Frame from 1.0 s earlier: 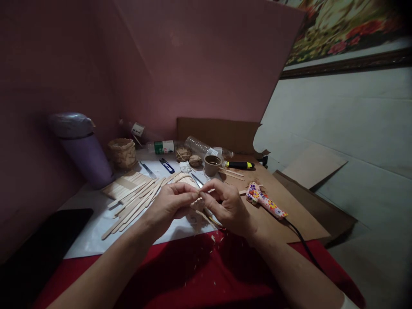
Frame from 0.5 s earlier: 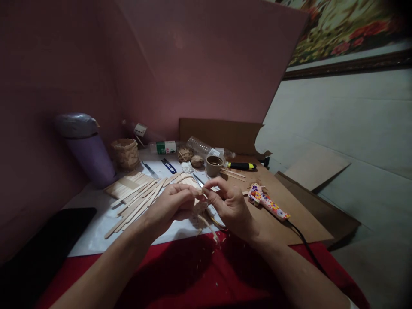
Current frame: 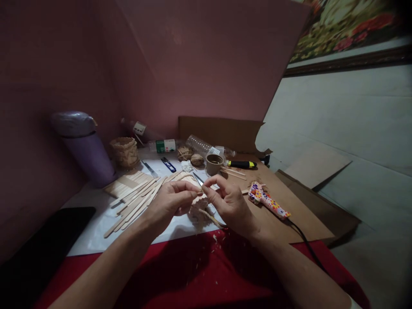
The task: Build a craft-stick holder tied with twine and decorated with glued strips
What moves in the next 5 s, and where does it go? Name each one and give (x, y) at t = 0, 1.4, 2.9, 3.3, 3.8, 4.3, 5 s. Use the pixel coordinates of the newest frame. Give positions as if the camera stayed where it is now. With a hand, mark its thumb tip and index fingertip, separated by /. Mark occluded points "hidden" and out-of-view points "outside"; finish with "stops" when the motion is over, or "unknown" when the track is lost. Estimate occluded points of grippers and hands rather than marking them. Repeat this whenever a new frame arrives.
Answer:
short piece of jute twine: (202, 191) (203, 190) (205, 196) (203, 193) (200, 195) (205, 196) (201, 199)
left hand: (201, 193)/(199, 196) (204, 191)/(201, 198) (203, 199)/(203, 199) (202, 195)/(201, 200) (203, 198)/(200, 200) (200, 196)/(206, 197) (205, 194)/(194, 206)
right hand: (203, 190)/(203, 192) (201, 189)/(206, 194) (204, 191)/(208, 203) (203, 192)/(205, 198) (204, 189)/(202, 197) (207, 197)/(216, 201) (206, 201)/(203, 202)

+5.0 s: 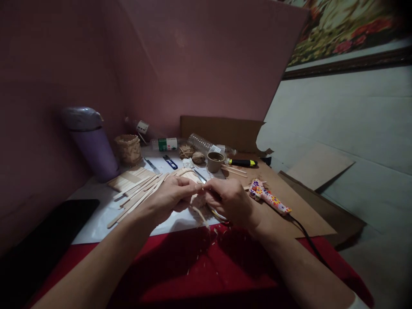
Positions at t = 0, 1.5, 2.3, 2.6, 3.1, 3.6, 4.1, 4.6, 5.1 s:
short piece of jute twine: (202, 191) (202, 188) (204, 185) (203, 185) (201, 187) (208, 185) (201, 185) stops
left hand: (206, 185)/(195, 197) (203, 186)/(194, 193) (199, 186)/(203, 188) (201, 188)/(202, 192) (203, 184)/(195, 194) (199, 190)/(204, 190) (201, 185)/(194, 195) (204, 185)/(190, 195) (203, 182)/(196, 200)
right hand: (207, 193)/(203, 194) (210, 188)/(203, 186) (203, 183)/(209, 190) (205, 189)/(206, 194) (205, 192)/(199, 189) (200, 182)/(202, 195) (203, 188)/(204, 195) (206, 191)/(201, 195) (205, 193)/(203, 198)

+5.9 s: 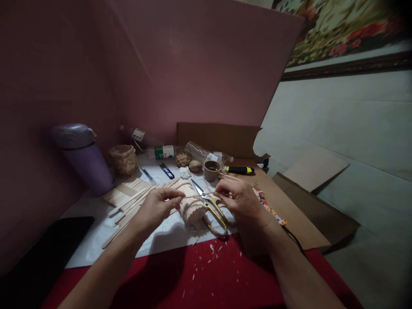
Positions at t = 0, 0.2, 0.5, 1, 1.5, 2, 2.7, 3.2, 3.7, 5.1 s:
craft-stick holder with twine bands: (191, 204) (191, 204) (191, 204) (191, 204) (191, 204) (189, 203) (190, 200) (189, 199) (189, 200) (194, 186)
short piece of jute twine: (198, 197) (194, 191) (192, 189) (196, 191) (189, 200) (199, 193) (201, 197) (196, 200) (196, 199) hidden
left hand: (185, 199)/(186, 198) (176, 190)/(174, 197) (172, 179)/(164, 199) (178, 185)/(173, 204) (181, 189)/(182, 203) (180, 195)/(174, 187) (186, 187)/(188, 182) (187, 186)/(193, 183) (187, 188)/(193, 183) (187, 190)/(184, 177)
right hand: (218, 193)/(219, 197) (219, 191)/(220, 195) (220, 193)/(219, 197) (219, 195)/(216, 198) (196, 199)/(193, 202) (202, 189)/(199, 191) (203, 192)/(200, 197) (199, 199)/(199, 204) (200, 198)/(201, 204) (207, 192)/(195, 183)

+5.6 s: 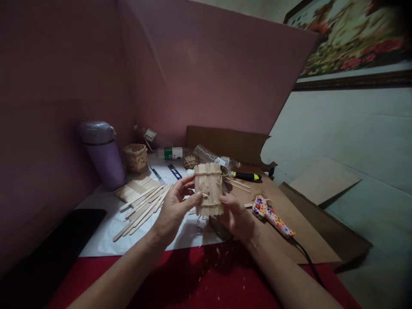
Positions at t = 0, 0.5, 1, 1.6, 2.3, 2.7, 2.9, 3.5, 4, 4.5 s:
left hand: (201, 192)/(198, 177) (200, 190)/(198, 177) (204, 193)/(208, 183) (204, 193)/(204, 181) (206, 194)/(205, 183) stops
right hand: (219, 196)/(206, 187) (218, 196)/(205, 189) (217, 196)/(203, 189) (214, 192)/(209, 182) (212, 198)/(212, 199) (212, 198)/(212, 201) (212, 198)/(213, 201) (212, 197)/(212, 201) (212, 198)/(212, 202) (212, 203)/(210, 203)

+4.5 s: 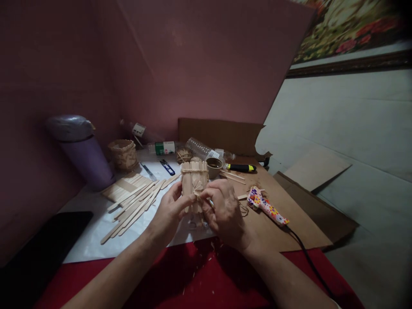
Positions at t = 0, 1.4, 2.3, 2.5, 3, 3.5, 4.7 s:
craft-stick holder with twine bands: (194, 185) (161, 170) (184, 178) (185, 179) (186, 182) stops
short piece of jute twine: (197, 196) (177, 209) (189, 189) (191, 196) (193, 196) hidden (193, 186)
left hand: (196, 193)/(197, 181) (167, 176)/(162, 171) (188, 187)/(182, 173) (191, 188)/(182, 175) (190, 189)/(182, 176) (191, 191)/(182, 175) (191, 190)/(187, 177)
right hand: (203, 199)/(201, 198) (189, 223)/(187, 229) (193, 187)/(191, 186) (192, 186)/(194, 190) (196, 186)/(196, 190) (194, 187)/(196, 192) (199, 190)/(195, 190)

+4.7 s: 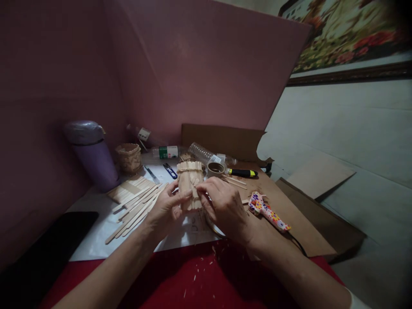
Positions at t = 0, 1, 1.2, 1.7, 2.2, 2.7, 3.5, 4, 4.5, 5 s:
short piece of jute twine: (196, 189) (198, 194) (197, 194) (197, 194) (200, 192) (198, 195) (200, 191) (198, 194) stops
left hand: (194, 192)/(190, 181) (197, 194)/(195, 184) (197, 194)/(196, 184) (198, 194)/(195, 184) (199, 195)/(196, 185) (199, 195)/(197, 186) (198, 194)/(197, 186) (198, 193)/(194, 182) stops
right hand: (201, 192)/(198, 192) (203, 193)/(204, 199) (203, 191)/(204, 198) (200, 192)/(203, 197) (202, 195)/(204, 198) (201, 195)/(205, 198) (203, 193)/(205, 197) (205, 194)/(202, 198) (205, 196)/(203, 200) (204, 196)/(206, 201)

